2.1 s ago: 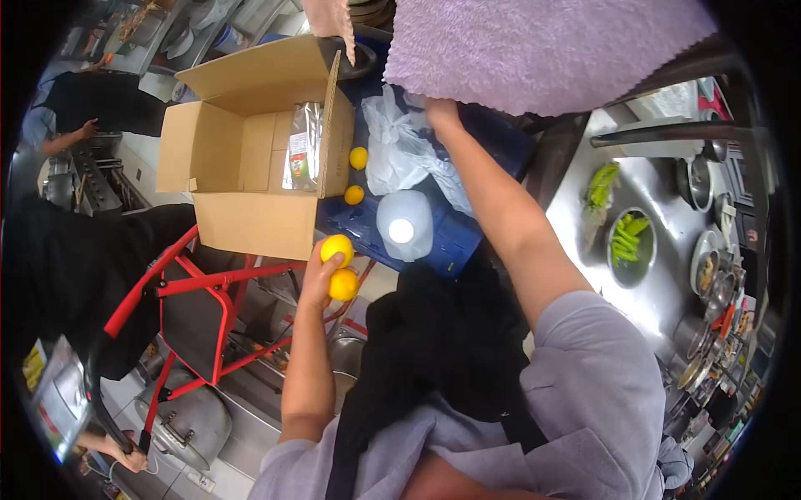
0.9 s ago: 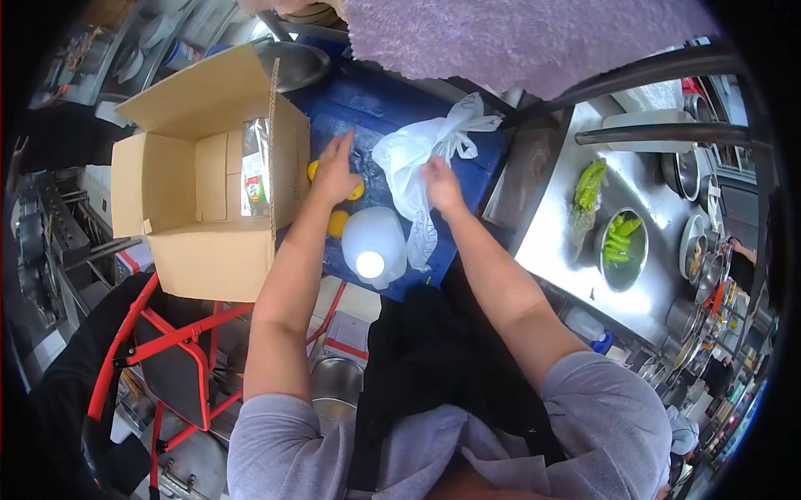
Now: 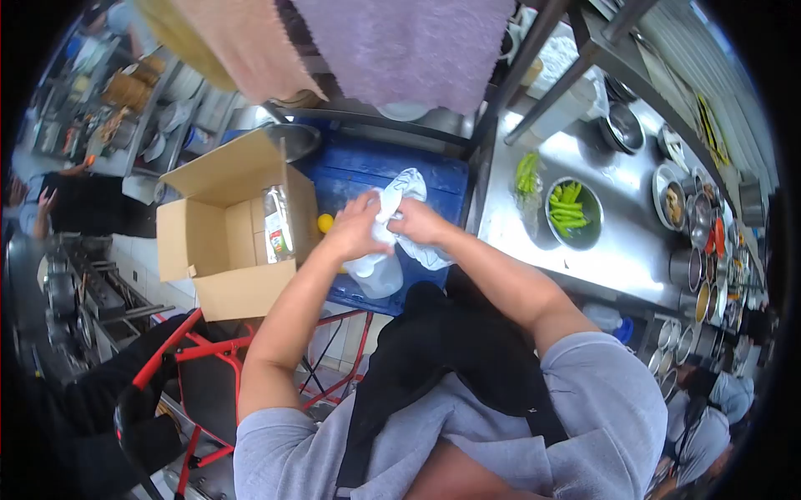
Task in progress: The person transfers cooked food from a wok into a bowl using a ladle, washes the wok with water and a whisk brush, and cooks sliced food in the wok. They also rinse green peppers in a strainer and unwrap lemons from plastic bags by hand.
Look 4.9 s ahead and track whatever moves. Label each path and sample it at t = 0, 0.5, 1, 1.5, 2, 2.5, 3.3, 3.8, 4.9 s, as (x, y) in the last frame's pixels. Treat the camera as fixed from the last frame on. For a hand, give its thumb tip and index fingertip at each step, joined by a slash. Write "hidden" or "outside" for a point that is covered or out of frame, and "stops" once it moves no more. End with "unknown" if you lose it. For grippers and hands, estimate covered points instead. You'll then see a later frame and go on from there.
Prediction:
white plastic bag: (400, 212) (343, 232) (276, 217) (340, 219) (331, 234) (326, 243) (359, 254) (334, 218) (338, 198)
left hand: (384, 251)/(384, 206) (337, 218)/(338, 196) (261, 210)/(253, 201) (306, 257)/(279, 225) (335, 240)/(304, 206) (314, 245)/(316, 226) (354, 265)/(338, 226) (329, 221)/(329, 203) (349, 207)/(339, 188)
right hand: (388, 229)/(378, 214) (352, 243)/(312, 190) (298, 237)/(286, 209) (343, 194)/(336, 193) (320, 223)/(313, 222) (344, 257)/(310, 232) (362, 254)/(350, 238) (347, 232)/(334, 211) (354, 204)/(352, 192)

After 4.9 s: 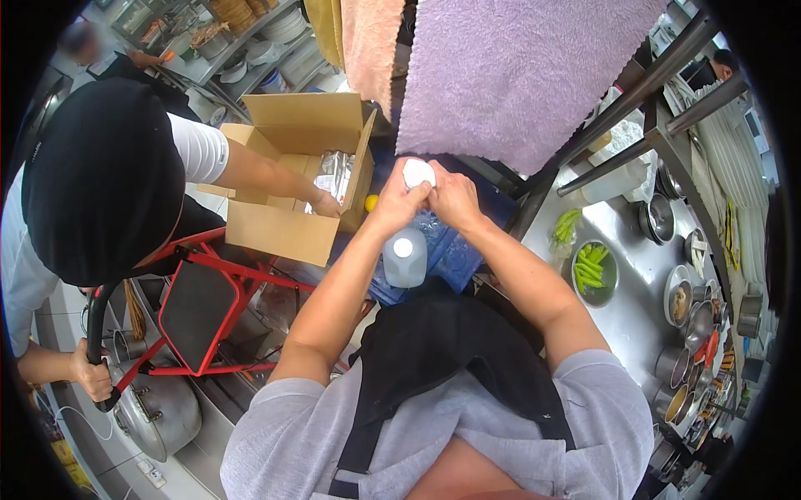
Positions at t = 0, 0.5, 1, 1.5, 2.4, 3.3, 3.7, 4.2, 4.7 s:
white plastic bag: (418, 174) (416, 179) (447, 235) (441, 217) (441, 217) hidden hidden hidden hidden
left hand: (427, 183)/(423, 166) (414, 183)/(426, 162) (365, 287)/(360, 260) (353, 289)/(348, 269) (439, 326)/(445, 312) (525, 493)/(523, 495) outside outside outside
right hand: (429, 184)/(430, 174) (421, 178)/(410, 170) (452, 234)/(453, 222) (447, 242)/(456, 213) (510, 382)/(515, 371) outside (403, 497)/(398, 491) outside outside

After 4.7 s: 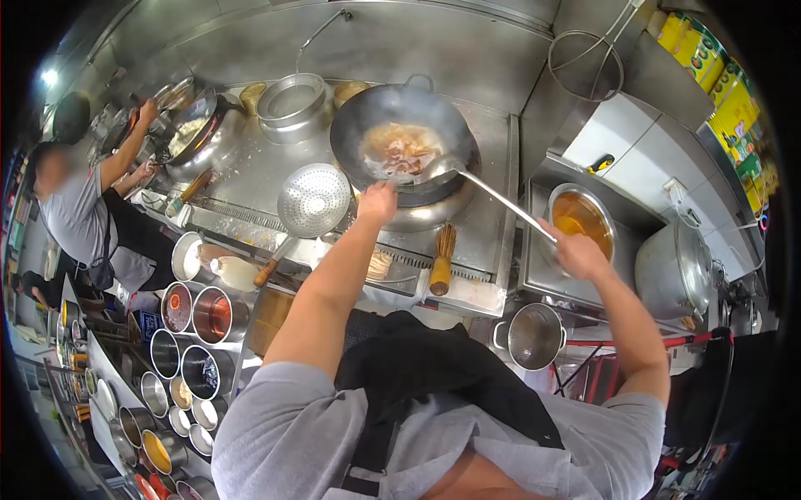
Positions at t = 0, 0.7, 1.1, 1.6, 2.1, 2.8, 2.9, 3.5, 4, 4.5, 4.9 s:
long steel ladle with wooden grip: (491, 192) (448, 157) (435, 150) (441, 159) (369, 75) (262, 102) (266, 103) (261, 146) (303, 136) (461, 153) (401, 184)
perforated steel skimmer with wooden handle: (312, 203) (312, 203) (314, 203) (310, 204) (300, 193) (278, 172) (282, 165) (263, 156) (265, 155) (306, 202) (304, 201)
left hand: (394, 193)/(394, 189) (339, 222)/(338, 200) (286, 270)/(274, 255) (303, 279)/(301, 276) (304, 252)/(301, 253) (276, 226)/(274, 227) (281, 210)/(279, 213) (283, 184)/(281, 186) (295, 218)/(272, 206) (307, 270)/(302, 262) (332, 284)/(336, 270)
right hand: (563, 253)/(544, 218) (485, 225)/(482, 189) (444, 199)/(452, 172) (478, 233)/(474, 198) (387, 138)/(392, 109) (272, 102)/(275, 104) (274, 106)/(275, 109) (288, 173)/(291, 163) (332, 211)/(334, 173) (465, 223)/(474, 189) (413, 223)/(416, 204)

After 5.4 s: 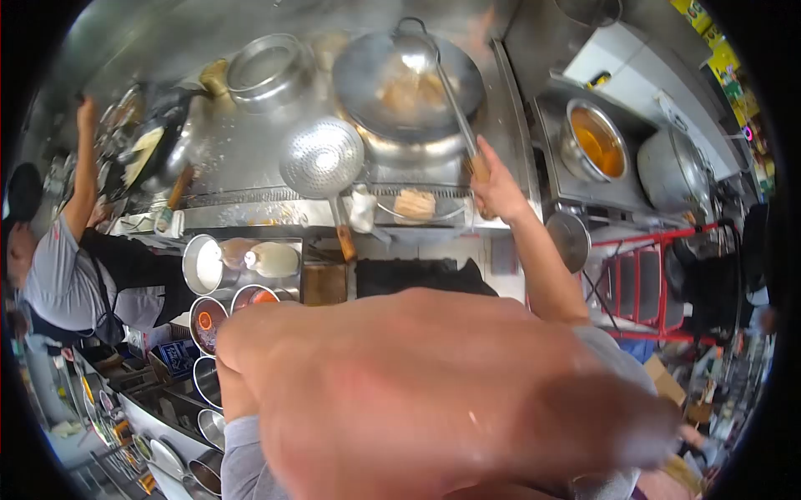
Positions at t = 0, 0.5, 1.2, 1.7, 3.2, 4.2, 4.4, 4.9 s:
long steel ladle with wooden grip: (448, 97) (485, 100) (440, 111) (467, 69) (449, 99) (475, 122) (487, 104) (470, 90)
left hand: (498, 454)/(554, 435) (360, 260)/(374, 238) (362, 296)/(358, 281) (371, 291)/(371, 274) (341, 334)/(342, 320) (351, 299)/(354, 288) (345, 306)/(346, 295) (359, 331)/(357, 320)
right hand: (469, 185)/(476, 143) (500, 177)/(508, 146) (473, 143)/(461, 130) (503, 137)/(503, 105) (480, 159)/(474, 133) (526, 205)/(514, 166) (525, 186)/(520, 148) (483, 158)/(488, 128)

